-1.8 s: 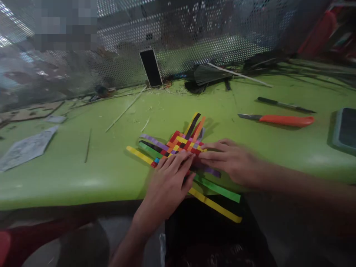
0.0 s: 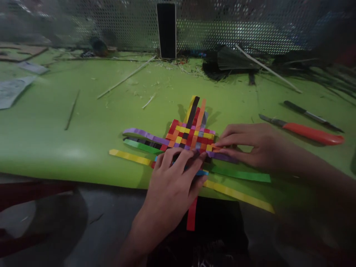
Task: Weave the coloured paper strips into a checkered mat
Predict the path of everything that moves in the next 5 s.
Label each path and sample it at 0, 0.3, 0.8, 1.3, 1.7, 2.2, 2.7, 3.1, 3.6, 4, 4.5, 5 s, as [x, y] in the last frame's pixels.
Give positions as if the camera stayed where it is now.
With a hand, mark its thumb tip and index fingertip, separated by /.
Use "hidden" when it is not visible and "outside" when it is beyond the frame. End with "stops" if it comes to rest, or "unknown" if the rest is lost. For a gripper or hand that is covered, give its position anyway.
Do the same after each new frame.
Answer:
left hand: [204, 172]/[206, 153] [204, 172]/[204, 154] [202, 173]/[205, 154] [208, 179]/[206, 151] [210, 178]/[204, 148] [207, 176]/[202, 151] [208, 176]/[202, 152] [207, 176]/[203, 151] [207, 174]/[202, 152] [209, 174]/[204, 148] [208, 172]/[203, 145] [204, 171]/[204, 156]
right hand: [221, 151]/[213, 151] [224, 154]/[215, 158] [223, 153]/[222, 160] [222, 152]/[225, 161] [221, 151]/[224, 161] [216, 152]/[216, 157] [218, 153]/[216, 159] [217, 152]/[214, 156] [213, 151]/[215, 156] [220, 155]/[212, 156] [218, 155]/[211, 155] [217, 153]/[212, 156]

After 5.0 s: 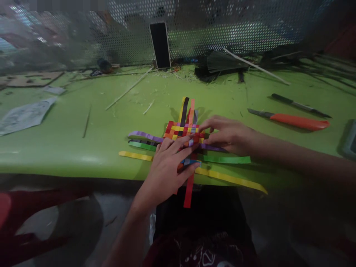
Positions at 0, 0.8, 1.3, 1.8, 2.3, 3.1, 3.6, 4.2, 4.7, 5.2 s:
multicoloured woven paper mat: [183, 145] [178, 141] [179, 139] [179, 139] [180, 139] [180, 140] [173, 140] stops
left hand: [197, 161]/[197, 149] [187, 136]/[193, 133] [185, 130]/[189, 128] [188, 134]/[191, 128] [187, 136]/[190, 134] [186, 148]/[194, 144] [185, 152]/[191, 148] [187, 171]/[194, 159] [196, 181]/[195, 160] [201, 198]/[192, 163]
right hand: [206, 145]/[205, 148] [197, 142]/[198, 144] [211, 141]/[196, 147] [207, 150]/[195, 150] [208, 138]/[192, 142] [200, 139]/[199, 142] [187, 136]/[184, 138] [186, 141]/[179, 131] [188, 139]/[184, 128] [190, 142]/[183, 141]

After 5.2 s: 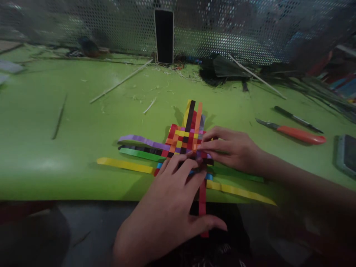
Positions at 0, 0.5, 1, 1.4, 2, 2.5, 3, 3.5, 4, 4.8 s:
left hand: [229, 225]/[208, 178] [224, 212]/[207, 179] [219, 207]/[208, 176] [219, 209]/[209, 174] [218, 208]/[209, 176] [215, 206]/[208, 176] [213, 202]/[207, 175] [213, 213]/[208, 176] [190, 148]/[193, 143] [186, 150]/[185, 149]
right hand: [206, 152]/[198, 150] [211, 148]/[206, 151] [209, 149]/[204, 152] [207, 149]/[201, 151] [206, 149]/[201, 151] [207, 152]/[203, 156] [204, 148]/[209, 156] [213, 157]/[203, 155] [209, 159]/[198, 155] [201, 149]/[199, 155]

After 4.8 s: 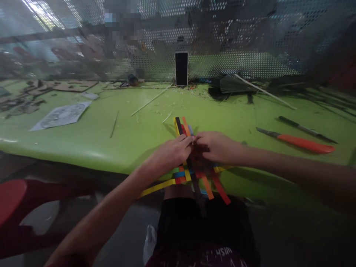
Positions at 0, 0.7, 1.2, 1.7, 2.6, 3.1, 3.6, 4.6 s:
multicoloured woven paper mat: [190, 156] [185, 160] [184, 164] stops
left hand: [188, 149]/[189, 150] [168, 143]/[166, 136] [186, 160]/[176, 159] [183, 160]/[173, 161] [181, 161]/[171, 161] [181, 160]/[169, 161] [181, 161]/[171, 163] [184, 161]/[176, 161]
right hand: [201, 150]/[199, 154] [191, 151]/[189, 149] [190, 154]/[189, 152] [190, 149]/[191, 150] [190, 154]/[192, 153] [188, 155]/[191, 153] [186, 155]/[186, 134] [185, 156]/[185, 135]

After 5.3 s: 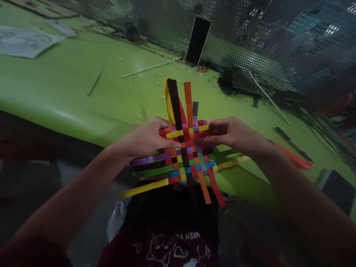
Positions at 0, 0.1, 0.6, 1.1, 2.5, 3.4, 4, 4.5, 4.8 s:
multicoloured woven paper mat: [188, 151] [188, 151] [187, 149] [190, 147] [236, 94] [199, 154] [299, 95] [210, 138] [211, 140]
left hand: [184, 149]/[176, 147] [184, 149]/[176, 147] [183, 148]/[177, 144] [187, 143]/[182, 134] unknown
right hand: [201, 142]/[193, 133] [199, 143]/[194, 135] [195, 141]/[191, 131] [200, 137]/[195, 137] [267, 93]/[263, 88] [202, 184]/[190, 175] unknown

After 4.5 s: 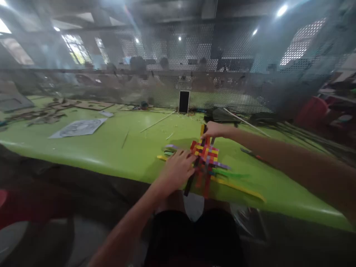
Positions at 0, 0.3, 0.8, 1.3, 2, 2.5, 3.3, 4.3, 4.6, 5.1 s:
multicoloured woven paper mat: [201, 159] [202, 160] [202, 163] stops
left hand: [195, 163]/[195, 158] [195, 167]/[195, 164] [197, 166]/[192, 153] [196, 164]/[190, 155] [194, 167]/[193, 156] [195, 167]/[193, 158] [196, 168]/[193, 155] [188, 179]/[195, 155] stops
right hand: [198, 139]/[204, 138] [202, 141]/[204, 139] [198, 141]/[198, 140] [197, 153]/[197, 155] [201, 155]/[194, 155] [201, 154]/[194, 153] [201, 156]/[196, 155] [200, 155]/[196, 157] [201, 154]/[196, 156] [202, 153]/[195, 153]

